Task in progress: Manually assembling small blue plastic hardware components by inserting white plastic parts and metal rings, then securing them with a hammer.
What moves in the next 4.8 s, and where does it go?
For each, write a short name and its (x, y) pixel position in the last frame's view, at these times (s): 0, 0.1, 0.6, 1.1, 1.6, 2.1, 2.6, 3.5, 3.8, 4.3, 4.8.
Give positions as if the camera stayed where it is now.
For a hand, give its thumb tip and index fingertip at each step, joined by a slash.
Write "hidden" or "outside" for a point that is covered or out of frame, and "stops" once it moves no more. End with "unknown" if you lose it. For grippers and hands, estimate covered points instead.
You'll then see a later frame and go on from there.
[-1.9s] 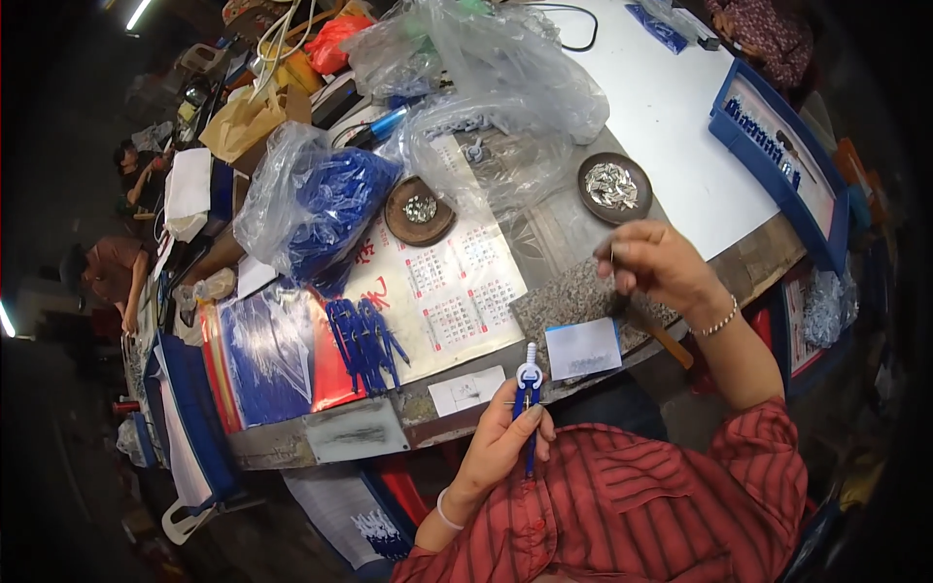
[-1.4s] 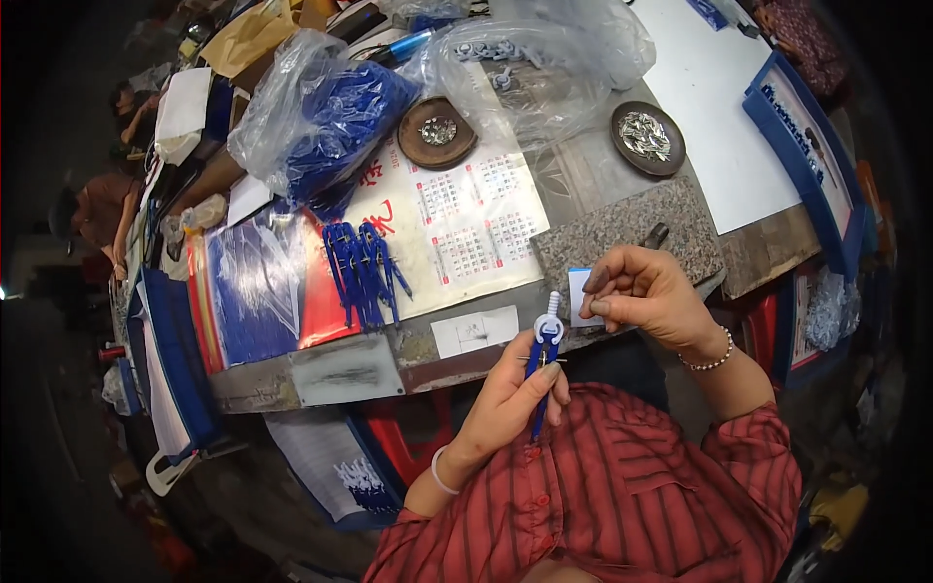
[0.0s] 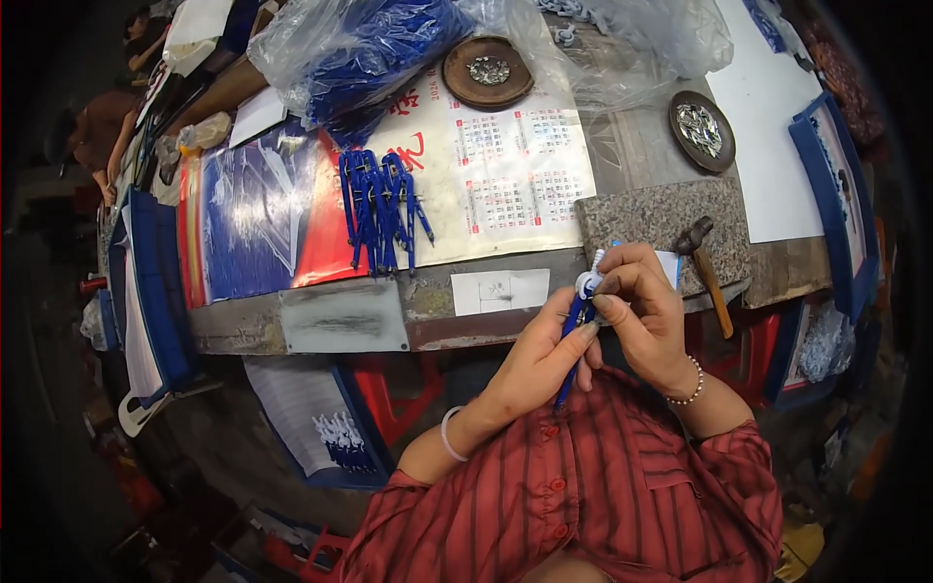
blue drawing compass with white head: (579, 316) (578, 316) (576, 314) (574, 308) (594, 316) (613, 325) (616, 324) (602, 316) (598, 314) stops
small metal pin: hidden hidden hidden hidden hidden hidden hidden (714, 128) (702, 188) (645, 279) (614, 301)
left hand: (593, 327)/(598, 296) (593, 327)/(597, 296) (591, 325)/(596, 295) (588, 321)/(587, 291) (602, 332)/(605, 294) (620, 344)/(623, 308) (624, 341)/(632, 305) unknown
right hand: (603, 299)/(606, 293) (602, 297)/(605, 291) (599, 296)/(604, 289) (593, 297)/(599, 286) (611, 306)/(616, 250) (624, 315)/(608, 288) (694, 223)/(684, 214) (717, 131)/(716, 133) (708, 183)/(700, 174) (653, 283)/(648, 272) (627, 312)/(625, 297)

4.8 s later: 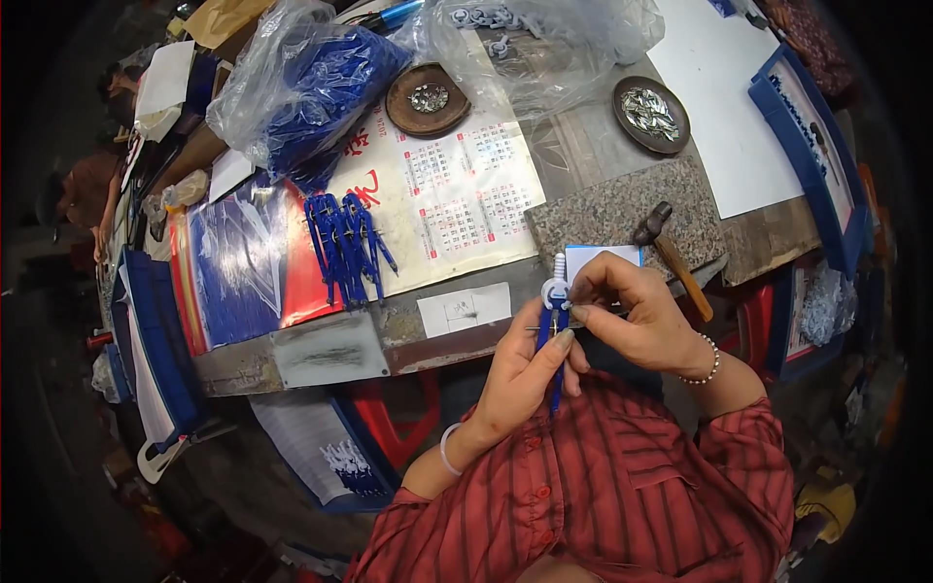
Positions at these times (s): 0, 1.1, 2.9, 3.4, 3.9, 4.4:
blue drawing compass with white head: (554, 325) (602, 329) (597, 322) (596, 328) (598, 322) (549, 308)
hammer with wooden handle: (672, 258) (672, 258) (704, 360) (635, 330) (664, 292) (679, 259)
left hand: (565, 335)/(571, 305) (609, 338)/(621, 318) (605, 326)/(615, 341) (606, 328)/(615, 348) (605, 325)/(618, 329) (558, 324)/(575, 302)
right hand: (583, 313)/(579, 299) (651, 298)/(652, 268) (674, 359)/(668, 309) (656, 351)/(635, 305) (668, 313)/(663, 266) (585, 376)/(574, 360)

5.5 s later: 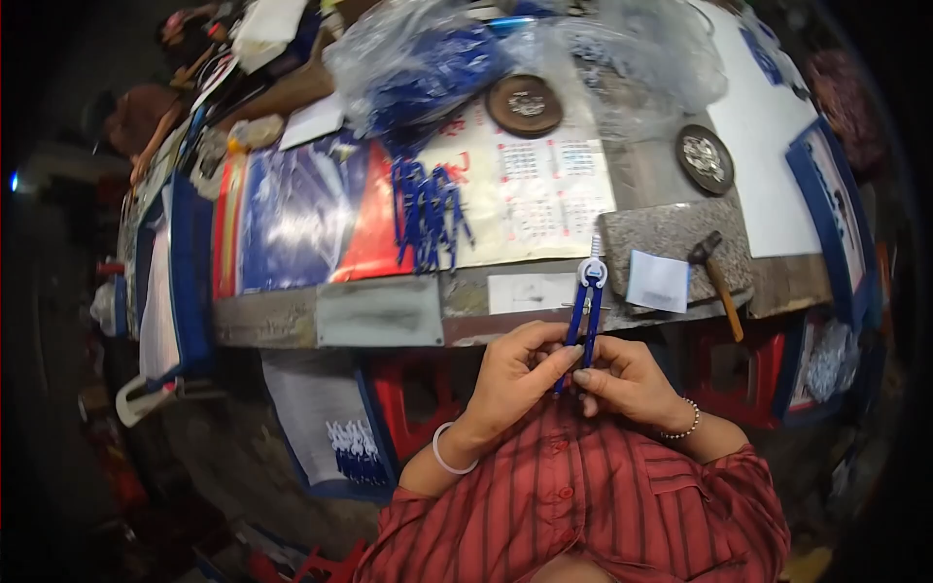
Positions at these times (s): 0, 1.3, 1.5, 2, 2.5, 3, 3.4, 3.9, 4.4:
blue drawing compass with white head: (586, 308) (622, 322) (609, 321) (614, 327) (617, 325) (536, 357) (502, 367) (477, 373) (342, 461)
left hand: (569, 353)/(575, 335) (619, 341)/(634, 340) (615, 340)/(618, 340) (601, 358)/(599, 345) (607, 356)/(606, 348) (540, 388)/(540, 382) (509, 399)/(507, 393) (480, 403)/(479, 396) (364, 472)/(361, 472)
right hand: (582, 374)/(571, 366) (634, 372)/(629, 376) (631, 364)/(619, 365) (605, 371)/(596, 365) (612, 370)/(607, 368) (557, 392)/(556, 392) (522, 401)/(525, 402) (504, 407)/(508, 403) (495, 420)/(496, 411)

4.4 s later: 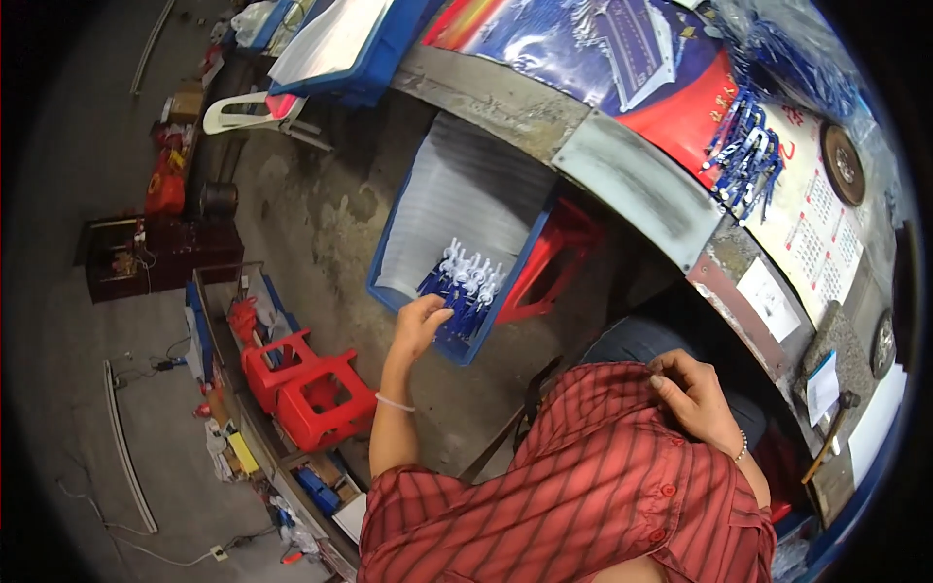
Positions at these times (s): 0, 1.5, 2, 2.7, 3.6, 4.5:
left hand: (451, 312)/(446, 310) (749, 526)/(762, 521) unknown
right hand: (659, 379)/(661, 371) (638, 375)/(632, 376) (718, 380)/(715, 382) (699, 383)/(698, 384) (698, 383)/(697, 384) (693, 378)/(695, 382)

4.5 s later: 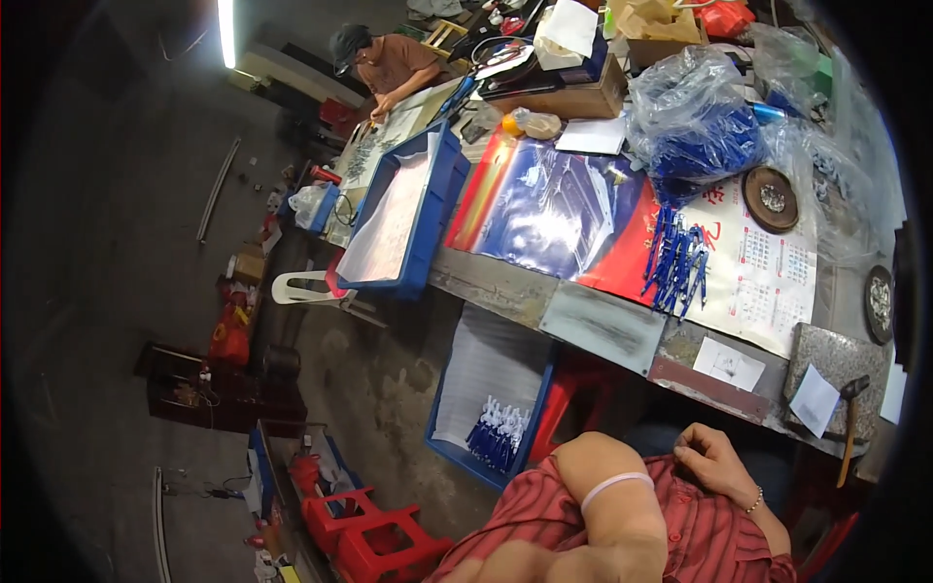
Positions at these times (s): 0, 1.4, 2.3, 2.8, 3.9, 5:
blue compass leg assembly: hidden hidden hidden hidden (667, 244) (734, 398)
left hand: outside (630, 373)/(657, 343) (640, 444)/(637, 427) (656, 324)/(662, 313) (688, 261)/(673, 249) (648, 430)/(634, 427)
right hand: (677, 451)/(682, 452) (711, 397)/(698, 379) (694, 438)/(685, 438) (606, 578)/(602, 535) (710, 421)/(712, 403) (729, 414)/(727, 407)

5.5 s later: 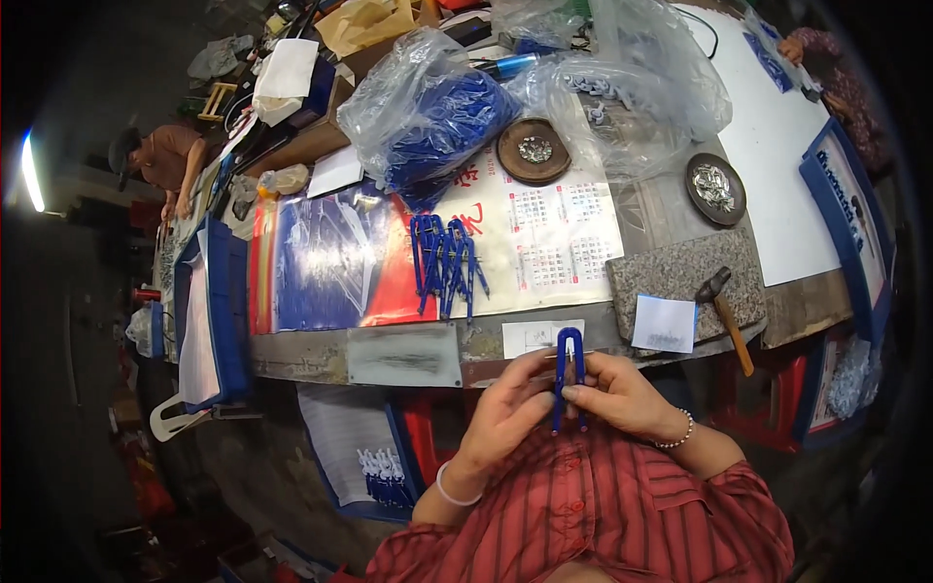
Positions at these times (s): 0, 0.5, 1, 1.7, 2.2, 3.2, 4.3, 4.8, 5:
blue compass leg assembly: (569, 375) (529, 347) (514, 370) (568, 367) (600, 397) (604, 393) (606, 381) (600, 374) (602, 372)
white plastic compass head: hidden hidden (594, 118) (641, 327) (632, 345) (623, 349) (621, 340) (613, 335) (612, 335)
left hand: (539, 385)/(548, 355) (535, 343)/(552, 329) (538, 385)/(536, 352) (588, 371)/(591, 336) (613, 395)/(629, 373) (617, 390)/(626, 362) (620, 378)/(630, 350) (614, 378)/(625, 346) (611, 377)/(622, 347)
right hand: (567, 391)/(559, 384) (636, 281)/(631, 267) (611, 118)/(596, 109) (655, 325)/(655, 310) (646, 323)/(638, 321) (627, 326)/(618, 337) (629, 314)/(618, 329) (718, 218)/(716, 212) (719, 195)/(721, 183)

